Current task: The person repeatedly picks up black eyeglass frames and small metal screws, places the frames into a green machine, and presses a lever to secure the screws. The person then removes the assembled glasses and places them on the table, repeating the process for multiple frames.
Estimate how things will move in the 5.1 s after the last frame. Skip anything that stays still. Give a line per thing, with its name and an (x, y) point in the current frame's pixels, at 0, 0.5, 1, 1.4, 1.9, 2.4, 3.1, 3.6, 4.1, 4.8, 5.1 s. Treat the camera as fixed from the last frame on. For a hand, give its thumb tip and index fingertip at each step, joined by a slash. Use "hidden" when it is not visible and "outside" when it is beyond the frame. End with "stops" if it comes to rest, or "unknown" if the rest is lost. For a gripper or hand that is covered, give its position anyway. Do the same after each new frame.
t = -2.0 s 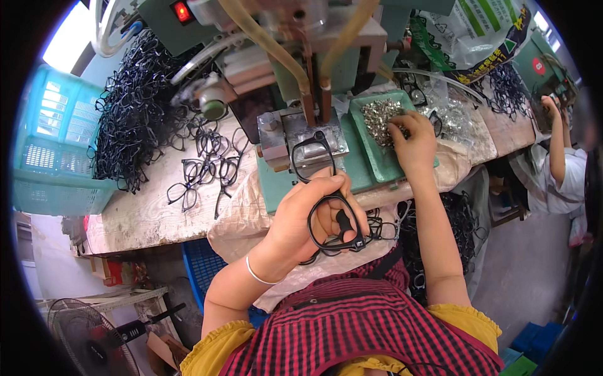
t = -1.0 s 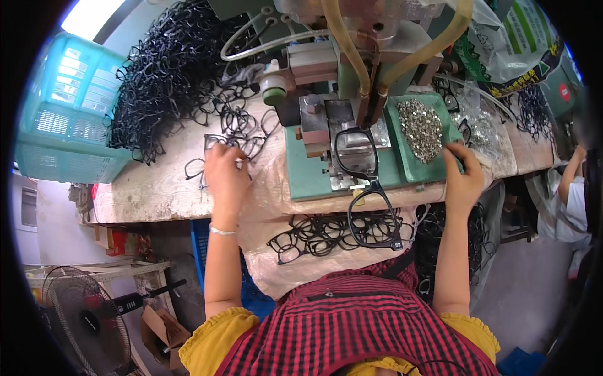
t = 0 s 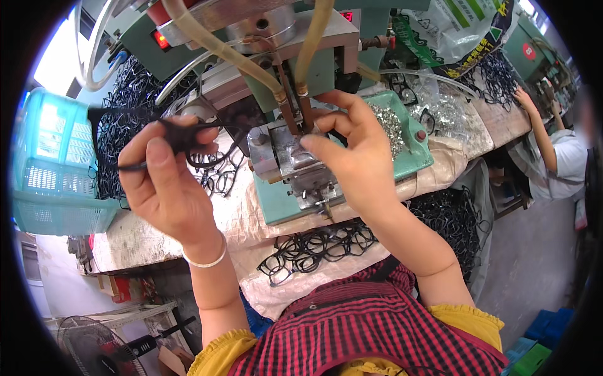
black eyeglass frame: (174, 134) (319, 201) (322, 201) (322, 201) (322, 201) (322, 201) hidden hidden hidden hidden hidden
black eyeglass frame: hidden hidden (198, 187) (205, 179) (213, 168) (170, 136) (320, 202) (320, 201) (320, 201) hidden hidden
black eyeglass frame: hidden hidden hidden hidden hidden hidden (198, 187) (198, 187) (208, 198) (208, 188) (201, 205)
left hand: (155, 156)/(161, 130) (322, 209)/(324, 200) (163, 228)/(161, 220) (210, 190)/(210, 182) (207, 171)/(212, 166) (147, 163)/(159, 140) (311, 225)/(307, 206) (197, 200)/(194, 197) (203, 204)/(205, 189) (194, 170)/(199, 184) (205, 211)/(212, 200)
right hand: (310, 143)/(318, 103) (367, 122)/(371, 116) (408, 122)/(403, 120) (404, 135)/(405, 129) (332, 134)/(335, 115) (310, 147)/(320, 107) (368, 129)/(369, 120) (374, 111)/(373, 104) (408, 162)/(410, 155) (305, 145)/(313, 112) (381, 158)/(384, 137)

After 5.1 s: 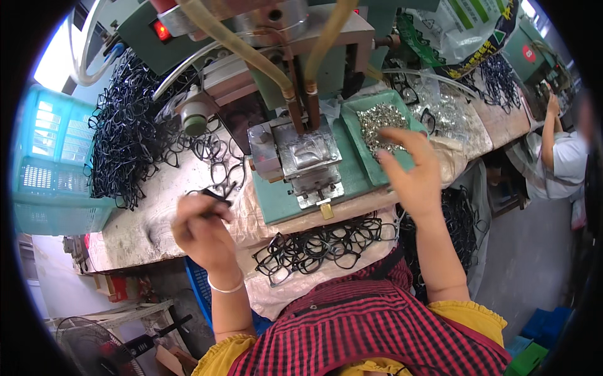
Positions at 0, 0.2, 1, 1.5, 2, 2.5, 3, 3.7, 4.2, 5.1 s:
black eyeglass frame: (200, 207) (317, 220) (324, 201) (324, 201) (324, 201) (324, 201) hidden hidden hidden hidden
black eyeglass frame: hidden (201, 192) (201, 192) (201, 192) (193, 198) (191, 191) (322, 199) (324, 204) (324, 204) hidden
black eyeglass frame: hidden hidden hidden hidden (226, 175) (226, 175) (226, 175) (226, 175) (197, 168) (190, 184)
left hand: (203, 211)/(210, 200) (324, 228)/(332, 215) (185, 205)/(176, 194) (217, 187)/(215, 178) (199, 207)/(192, 194) (184, 182)/(196, 179) (329, 178)/(336, 194) (212, 159)/(213, 150) (204, 163)/(197, 153) (164, 201)/(179, 177)
right hand: (383, 158)/(387, 136) (389, 146)/(395, 139) (395, 123)/(396, 119) (407, 116)/(404, 108) (380, 129)/(380, 119) (314, 139)/(328, 105) (401, 151)/(404, 137) (376, 125)/(376, 119) (414, 159)/(416, 152) (318, 135)/(324, 122)

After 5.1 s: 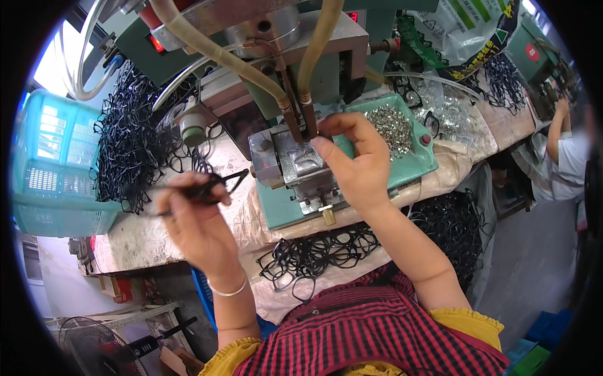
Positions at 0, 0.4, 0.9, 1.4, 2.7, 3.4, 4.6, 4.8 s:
black eyeglass frame: (193, 191) (171, 149) (324, 208) (323, 209) (323, 209) hidden hidden hidden
black eyeglass frame: hidden hidden (192, 180) (192, 180) (204, 185) (175, 139) (324, 208) (324, 208)
left hand: (168, 208)/(183, 184) (172, 160)/(178, 141) (327, 224)/(332, 212) (283, 225)/(270, 210) (176, 188)/(187, 175) (154, 159)/(167, 131) (197, 218)/(183, 203) (190, 144)/(183, 147)
right hand: (320, 142)/(325, 128) (316, 148)/(334, 100) (403, 132)/(412, 109) (390, 133)/(394, 130) (329, 141)/(337, 114) (309, 149)/(321, 111) (403, 150)/(406, 145) (390, 136)/(389, 130)

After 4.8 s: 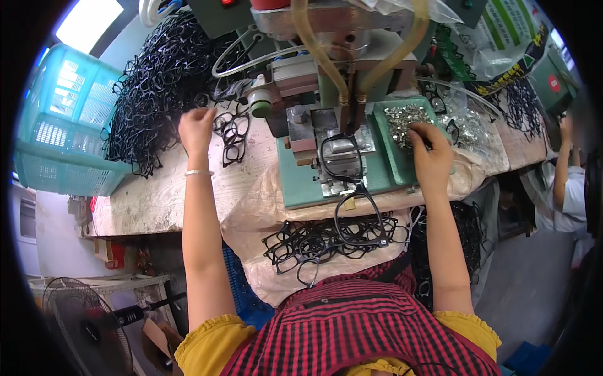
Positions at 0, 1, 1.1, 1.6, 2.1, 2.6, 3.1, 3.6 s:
black eyeglass frame: (207, 113) (218, 140) (202, 128) (357, 190) (356, 190) (356, 190) (356, 190) hidden
black eyeglass frame: hidden (257, 144) (257, 144) (257, 144) (257, 144) (237, 148) (238, 149) (248, 105)
left hand: (215, 114)/(207, 116) (201, 149)/(200, 138) (196, 142)/(197, 126) (350, 201)/(358, 195) (249, 192)/(246, 183) (239, 154)/(238, 142) (229, 143)/(238, 139) (232, 126)/(230, 113)
right hand: (416, 136)/(416, 130) (359, 130)/(374, 102) (355, 131)/(370, 100) (432, 143)/(436, 131) (427, 152)/(430, 148) (443, 166)/(445, 159) (367, 126)/(374, 110) (357, 137)/(366, 102)

